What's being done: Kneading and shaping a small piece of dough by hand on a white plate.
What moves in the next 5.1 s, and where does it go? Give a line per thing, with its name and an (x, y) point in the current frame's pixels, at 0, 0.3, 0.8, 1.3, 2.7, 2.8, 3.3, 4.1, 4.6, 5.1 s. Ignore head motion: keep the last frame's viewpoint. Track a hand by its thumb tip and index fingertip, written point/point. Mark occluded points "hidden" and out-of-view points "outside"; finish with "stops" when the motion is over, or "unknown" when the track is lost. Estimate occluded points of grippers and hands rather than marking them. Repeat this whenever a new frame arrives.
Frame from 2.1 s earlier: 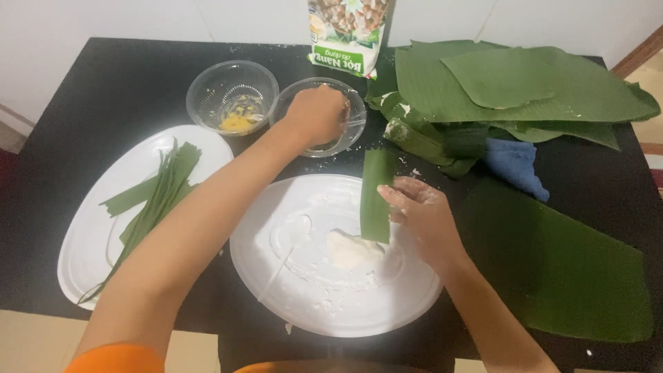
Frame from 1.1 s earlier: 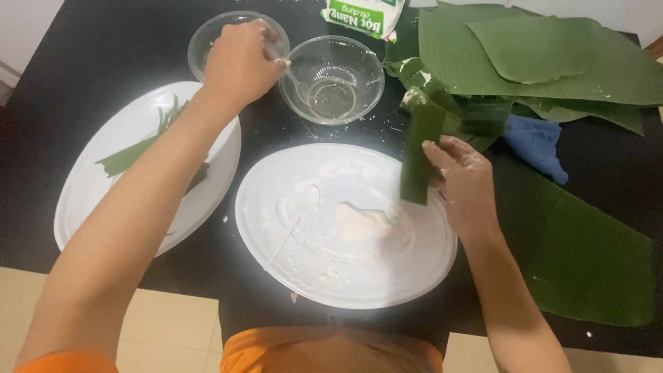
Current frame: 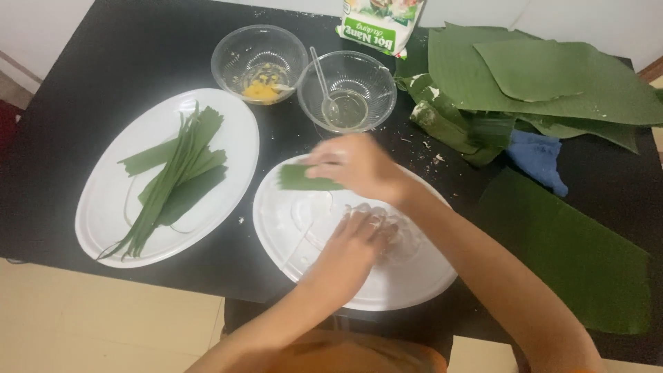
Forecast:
banana leaf strip: (311, 177) (222, 177) (234, 168) stops
lump of white dough: hidden hidden (388, 221) (326, 172) (392, 235) (392, 235) (405, 220) (377, 208) (414, 209) (382, 249)
white plastic spoon: (309, 228) hidden hidden hidden (379, 198) (370, 206) (344, 206) (212, 190) stops
white oval plate: (355, 232) (355, 232) (355, 232) (353, 223) (357, 218) (356, 217) (356, 217) (348, 218) (350, 215) (350, 220)
left hand: (377, 246)/(387, 233) (383, 255)/(388, 237) (390, 204)/(395, 203) (327, 184)/(324, 163) (409, 205)/(416, 183) (372, 204)/(384, 197) (317, 203)/(328, 192) (376, 234)/(389, 232) (401, 225)/(416, 215) (383, 274)/(397, 273)
right hand: (309, 171)/(306, 161) (225, 163)/(216, 163) (436, 199)/(431, 186) (450, 216)/(450, 196) (454, 210)/(449, 194) (414, 234)/(411, 218) (418, 222)/(424, 204) (435, 208)/(438, 187) (435, 197)/(441, 182) (431, 198)/(436, 182)

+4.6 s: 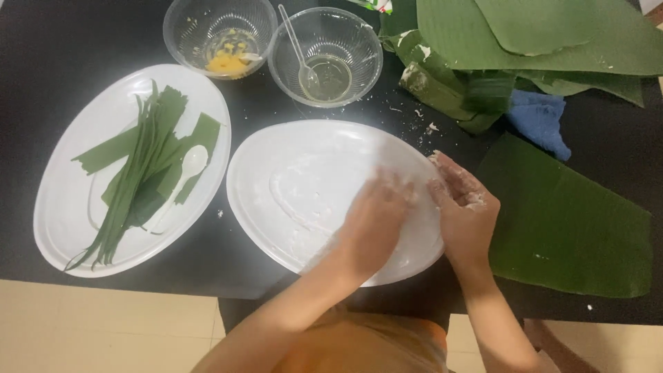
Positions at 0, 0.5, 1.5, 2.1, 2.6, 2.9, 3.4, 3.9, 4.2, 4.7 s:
lump of white dough: (406, 190) (372, 242) (375, 160) (288, 180) (290, 174) (294, 203) (334, 222) (352, 213) (348, 192) (394, 168)
white oval plate: (336, 202) (336, 208) (340, 204) (346, 214) (345, 207) (345, 206) (346, 206) (347, 204) (338, 200) (338, 200)
left hand: (392, 206)/(409, 194) (374, 268)/(390, 265) (374, 172)/(385, 173) (286, 191)/(291, 175) (295, 190)/(304, 168) (331, 225)/(310, 184) (354, 233)/(348, 221) (364, 215)/(355, 209) (353, 151)/(359, 165) (386, 189)/(393, 164)
right hand: (428, 175)/(435, 158) (424, 177)/(429, 158) (421, 172)/(428, 166) (455, 179)/(464, 157) (428, 172)/(435, 172) (427, 176)/(436, 174) (432, 174)/(439, 174) (427, 174)/(440, 169) (419, 175)/(426, 150) (423, 138)/(388, 140)

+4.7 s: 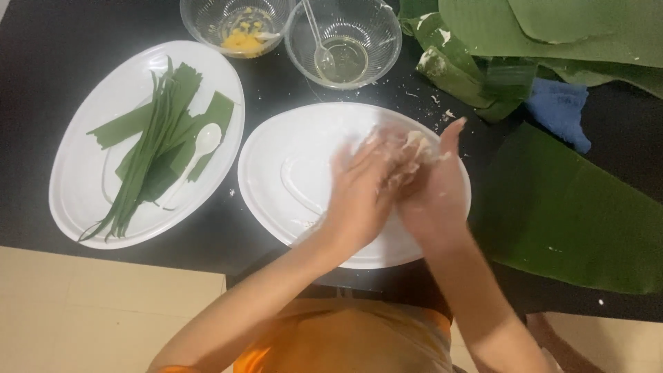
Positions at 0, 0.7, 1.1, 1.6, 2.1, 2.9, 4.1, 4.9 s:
lump of white dough: (412, 150) (374, 162) (379, 164) (358, 165) (406, 161) (309, 148) (433, 178) (342, 130)
left hand: (402, 172)/(411, 146) (382, 202)/(364, 167) (384, 152)/(376, 160) (334, 96)/(357, 138) (324, 117)/(392, 90) (308, 129)/(304, 108) (424, 188)/(443, 184) (329, 136)/(353, 128)
right hand: (443, 121)/(405, 124) (398, 119)/(369, 147) (404, 133)/(348, 148) (420, 135)/(347, 151) (403, 134)/(387, 179) (392, 154)/(348, 149) (443, 154)/(458, 124) (442, 156)/(441, 130)

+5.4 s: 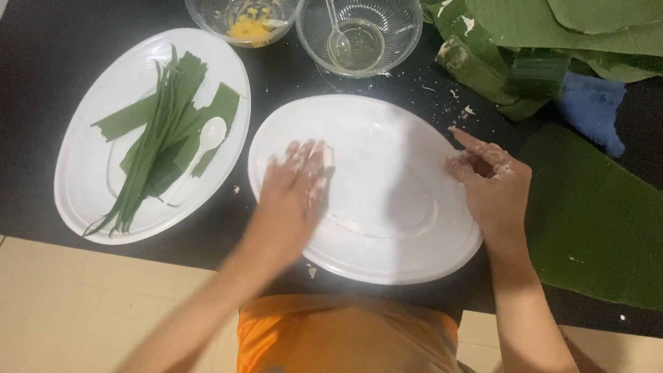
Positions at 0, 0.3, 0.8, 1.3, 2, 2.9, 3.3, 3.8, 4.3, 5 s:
lump of white dough: (321, 160) (323, 180) (338, 177) (332, 204) (361, 185) (380, 218) (364, 188) (394, 149) (395, 174) (346, 161)
white oval plate: (366, 190) (361, 187) (362, 180) (360, 177) (360, 177) (358, 177) (363, 179) stops
left hand: (321, 187)/(323, 151) (318, 227)/(316, 176) (378, 219)/(360, 152) (332, 240)/(359, 167) (399, 214)/(378, 172) (398, 223)/(390, 226) (397, 170)/(376, 162) (368, 120)/(389, 134) (409, 205)/(413, 193) (334, 123)/(364, 130)
right hand: (446, 163)/(456, 137) (444, 165)/(449, 139) (451, 163)/(452, 138) (451, 164)/(453, 138) (454, 166)/(453, 138) (455, 160)/(459, 148) (458, 153)/(465, 137) (415, 156)/(431, 158) (424, 130)/(397, 149) (358, 180)/(332, 160)

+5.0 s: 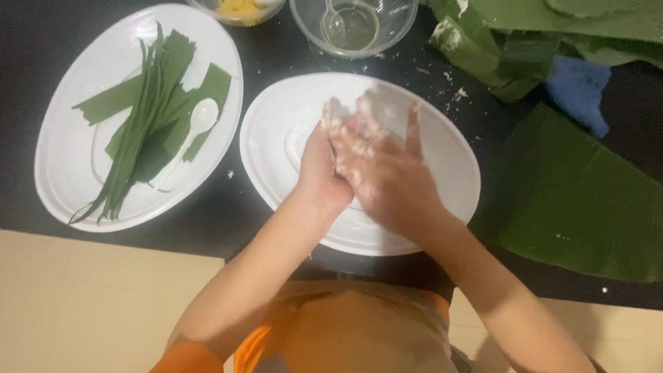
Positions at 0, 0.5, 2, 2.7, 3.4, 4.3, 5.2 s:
lump of white dough: (347, 140) (332, 113) (309, 147) (337, 169) (418, 176) (367, 186) (420, 178)
left hand: (333, 102)/(365, 108) (329, 33)/(334, 102) (296, 77)/(305, 143) (345, 191)/(354, 151) (415, 196)/(440, 176) (372, 196)/(400, 176) (423, 218)/(441, 187)
right hand: (359, 159)/(333, 138) (436, 97)/(396, 108) (429, 168)/(418, 141) (457, 149)/(466, 123) (464, 150)/(462, 129) (469, 147)/(480, 121) (472, 145)/(467, 123)

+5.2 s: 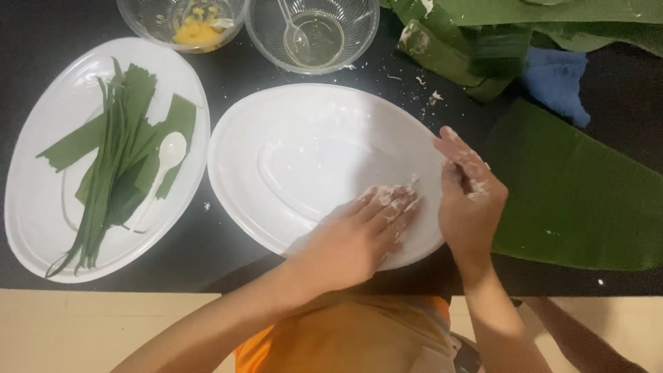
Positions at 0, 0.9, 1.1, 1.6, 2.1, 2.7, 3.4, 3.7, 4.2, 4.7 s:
lump of white dough: (396, 202) (335, 185) (338, 193) (348, 183) (391, 175) (300, 173) (371, 145) (417, 191) (323, 178) (417, 197)
white oval plate: (328, 177) (332, 192) (332, 192) (332, 192) (332, 192) (332, 192) (332, 192) (332, 192) (332, 192) (332, 186)
left hand: (402, 242)/(417, 209) (319, 163)/(343, 136) (300, 138)/(346, 144) (358, 160)/(363, 164) (336, 197)/(340, 169) (281, 112)/(317, 127) (348, 183)/(336, 161) (367, 230)/(364, 226) (292, 127)/(346, 141) (423, 225)/(428, 196)
right hand: (445, 162)/(437, 141) (359, 196)/(366, 183) (347, 195)/(359, 169) (396, 152)/(350, 142) (421, 122)/(404, 171) (295, 270)/(300, 200) (461, 145)/(384, 115) (430, 131)/(395, 169) (358, 245)/(323, 196) (418, 165)/(417, 138)

